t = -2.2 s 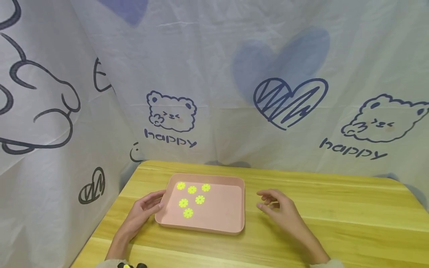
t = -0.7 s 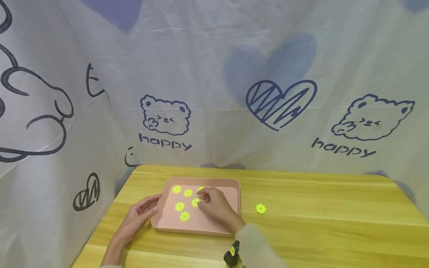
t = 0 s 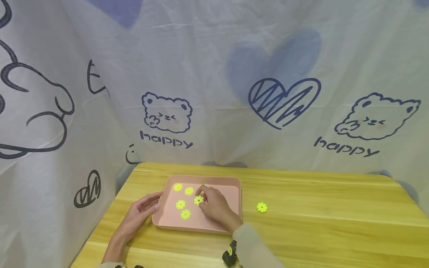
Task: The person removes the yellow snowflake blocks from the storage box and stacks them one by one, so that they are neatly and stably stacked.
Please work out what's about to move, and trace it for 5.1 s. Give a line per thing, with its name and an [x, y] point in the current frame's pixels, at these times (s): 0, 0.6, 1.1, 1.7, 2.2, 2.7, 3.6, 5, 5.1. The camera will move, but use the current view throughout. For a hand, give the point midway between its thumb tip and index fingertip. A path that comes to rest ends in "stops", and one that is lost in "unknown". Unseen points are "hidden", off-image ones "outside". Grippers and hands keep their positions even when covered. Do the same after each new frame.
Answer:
yellow snowflake block: [198, 200] [209, 195] [220, 191] [239, 193] [249, 192] [259, 196] [264, 201] [263, 207] [263, 206]
right hand: [198, 197] [207, 190] [218, 185] [237, 188] [245, 190] [255, 194] [261, 199] [258, 203] [258, 203]

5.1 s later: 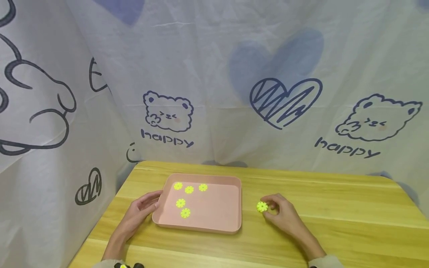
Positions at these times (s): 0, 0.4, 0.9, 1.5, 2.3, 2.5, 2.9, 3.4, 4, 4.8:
right hand: [258, 203] [258, 203] [257, 203] [257, 202] [259, 200] [259, 197] [242, 191] [215, 188] [206, 184] [200, 189]

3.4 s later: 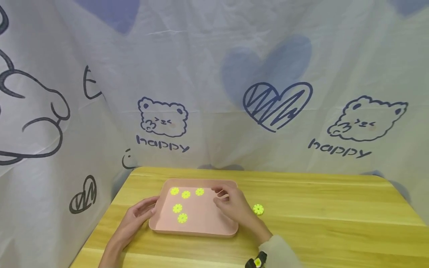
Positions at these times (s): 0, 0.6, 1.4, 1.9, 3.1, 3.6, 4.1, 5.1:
yellow snowflake block: [200, 192] [200, 192] [197, 197] [201, 198] [214, 201] [226, 201] [237, 201] [254, 201]
right hand: [212, 191] [202, 188] [197, 193] [202, 193] [213, 196] [225, 197] [234, 198] [250, 198]

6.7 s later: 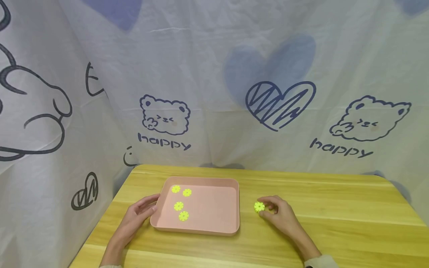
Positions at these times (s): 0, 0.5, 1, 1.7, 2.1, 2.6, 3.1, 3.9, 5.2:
yellow snowflake block: [184, 216] [184, 216] [184, 216] [184, 216] [184, 216] [184, 216] [184, 216] [184, 216] [190, 209]
right hand: [254, 203] [254, 203] [255, 203] [255, 203] [257, 201] [245, 195] [220, 197] [191, 204] [191, 203]

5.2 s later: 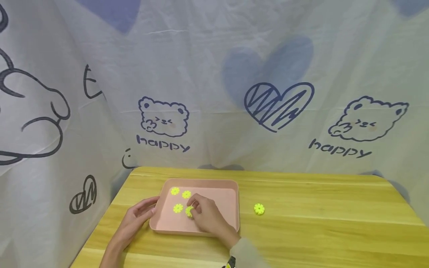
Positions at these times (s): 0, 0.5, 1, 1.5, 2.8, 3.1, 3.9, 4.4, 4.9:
yellow snowflake block: [190, 211] [202, 206] [213, 209] [226, 208] [251, 206] [255, 206] [261, 205] stops
right hand: [190, 205] [202, 202] [212, 203] [223, 205] [247, 203] [250, 203] [256, 202] stops

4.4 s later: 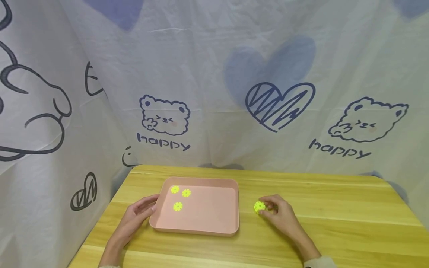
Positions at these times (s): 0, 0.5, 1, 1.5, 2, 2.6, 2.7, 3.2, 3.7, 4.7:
right hand: [255, 203] [254, 204] [254, 204] [254, 203] [254, 204] [252, 197] [248, 197] [218, 197] [194, 199] [180, 204]

